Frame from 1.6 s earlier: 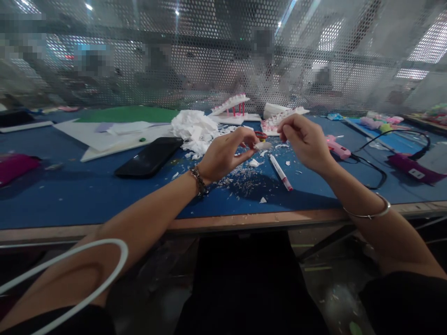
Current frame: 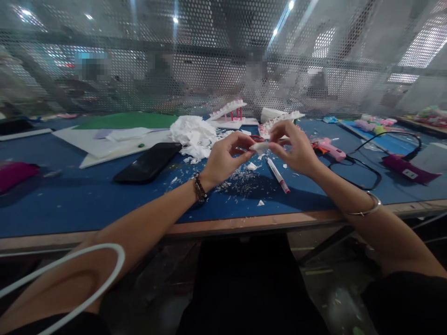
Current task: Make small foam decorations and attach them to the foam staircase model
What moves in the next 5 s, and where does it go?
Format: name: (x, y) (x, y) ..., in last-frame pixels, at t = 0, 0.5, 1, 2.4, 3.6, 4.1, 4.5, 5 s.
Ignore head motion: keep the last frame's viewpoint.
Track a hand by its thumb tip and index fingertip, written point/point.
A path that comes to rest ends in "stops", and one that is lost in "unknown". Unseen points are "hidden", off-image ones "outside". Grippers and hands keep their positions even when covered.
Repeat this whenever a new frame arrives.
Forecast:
small white foam piece: (260, 147) (258, 151) (258, 153) (256, 156) (238, 127) (236, 124) (235, 121) (230, 115)
scissors with yellow and red handles: (257, 140) (257, 140) (257, 140) (257, 140) (252, 142) (248, 136) (262, 119) (270, 134)
left hand: (257, 154)/(253, 146) (262, 158)/(257, 149) (263, 156)/(256, 154) (266, 158)/(261, 159) (233, 129)/(234, 126) (234, 125)/(233, 124) (232, 119)/(233, 126) (225, 114)/(228, 123)
right hand: (268, 145)/(271, 139) (263, 153)/(262, 151) (263, 156)/(261, 158) (263, 156)/(261, 157) (243, 140)/(244, 135) (244, 136)/(245, 131) (255, 123)/(263, 129) (252, 149)/(266, 138)

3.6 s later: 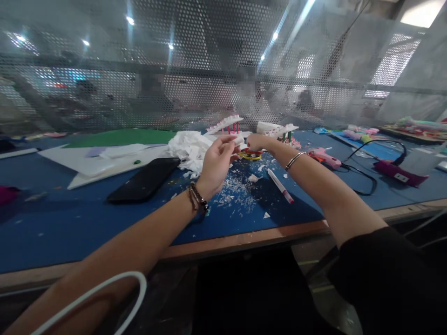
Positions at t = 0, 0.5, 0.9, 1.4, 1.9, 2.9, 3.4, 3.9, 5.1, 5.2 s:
small white foam piece: (239, 140) (238, 137) (237, 135) (232, 129) (237, 133) (243, 138) (244, 141) (242, 141) (240, 140) (244, 143)
scissors with yellow and red handles: (250, 154) (246, 148) (260, 132) (272, 146) (260, 161) stops
left hand: (234, 142)/(235, 139) (236, 138)/(235, 137) (234, 133)/(234, 139) (227, 128)/(230, 137) (234, 133)/(234, 142) (241, 141)/(239, 144) (242, 143)/(242, 148) (239, 143)/(238, 145) (239, 146)/(238, 148) (242, 147)/(241, 149)
right hand: (241, 152)/(242, 147) (242, 149)/(243, 144) (253, 135)/(261, 141) (255, 161)/(267, 149) (246, 171)/(261, 165) (248, 164)/(263, 171) (248, 167)/(265, 172) (246, 167)/(268, 173) (248, 171)/(266, 171) (247, 173)/(263, 171)

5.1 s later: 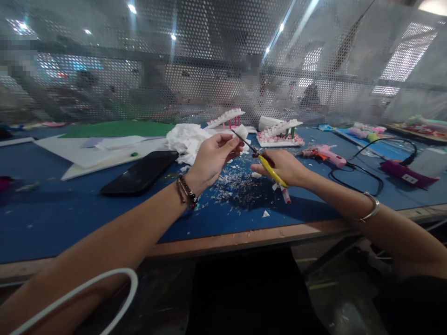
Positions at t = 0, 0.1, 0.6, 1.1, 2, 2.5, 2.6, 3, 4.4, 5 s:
scissors with yellow and red handles: (262, 159) (262, 159) (263, 159) (270, 140) (253, 131) (247, 122) (241, 121) (241, 121) (259, 128) (276, 116)
left hand: (240, 140)/(239, 142) (242, 142)/(241, 144) (242, 143)/(242, 145) (244, 165)/(243, 160) (241, 139)/(242, 154) (233, 127)/(236, 146) (230, 126)/(231, 145) (223, 122)/(221, 140) (262, 143)/(253, 165) (227, 126)/(236, 131)
right hand: (248, 167)/(267, 168) (247, 169)/(264, 168) (248, 165)/(272, 170) (256, 149)/(272, 154) (258, 163)/(254, 157) (253, 161)/(255, 160) (255, 155)/(256, 156) (261, 149)/(262, 149) (258, 145)/(256, 137) (259, 133)/(272, 132)

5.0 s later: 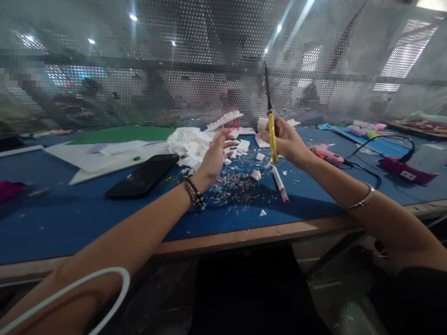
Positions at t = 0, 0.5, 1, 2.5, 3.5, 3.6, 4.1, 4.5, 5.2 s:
small white foam piece: hidden hidden (242, 145) (245, 183) (245, 192) (245, 192) (246, 194) (246, 192) (243, 184)
scissors with yellow and red handles: (270, 117) (255, 104) (237, 105) (252, 153) stops
left hand: (224, 128)/(233, 133) (235, 148)/(232, 159) (245, 150)/(245, 147) (246, 188)/(250, 185) (245, 194)/(243, 192) (245, 195)/(243, 192) (246, 195)/(243, 192) (246, 197)/(247, 189) (240, 173)/(234, 181)
right hand: (255, 134)/(268, 133) (253, 115)/(261, 113) (239, 115)/(248, 117) (250, 148)/(247, 150) (251, 189)/(244, 194) (251, 189)/(244, 195) (253, 191)/(246, 195) (262, 168)/(256, 171) (276, 173)/(268, 177)

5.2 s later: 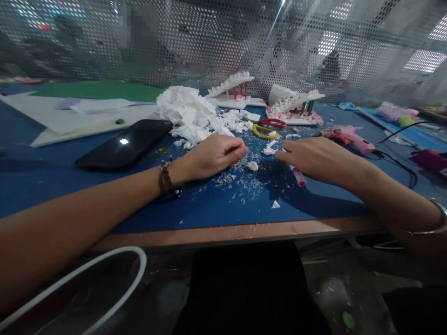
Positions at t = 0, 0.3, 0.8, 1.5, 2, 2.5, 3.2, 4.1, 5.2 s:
small white foam piece: (252, 167) (253, 171) (248, 182) stops
white and pink pen: (298, 174) (300, 167) (312, 158) (305, 155) (303, 155) (303, 153) (305, 154) (301, 153) (302, 158)
left hand: (250, 153)/(241, 161) (256, 177)/(259, 174) (247, 187)/(258, 184) (251, 187)/(250, 184) (251, 186)/(244, 184) (251, 186)/(247, 184) (251, 186)/(247, 184) stops
right hand: (293, 157)/(282, 161) (296, 152)/(286, 156) (283, 153)/(282, 155) (261, 166)/(267, 169) (252, 171)/(265, 174) (253, 169)/(264, 172) (251, 170)/(264, 173) (250, 172)/(262, 173) (249, 174)/(262, 175)

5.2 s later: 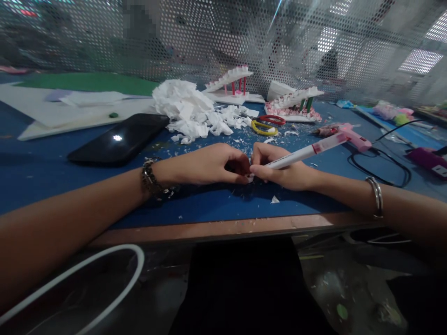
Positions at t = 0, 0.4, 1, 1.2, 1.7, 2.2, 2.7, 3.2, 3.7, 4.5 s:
white and pink pen: (302, 154) (304, 151) (301, 150) (302, 152) (304, 151) (308, 155) (311, 160) (311, 157) (309, 153) (304, 150)

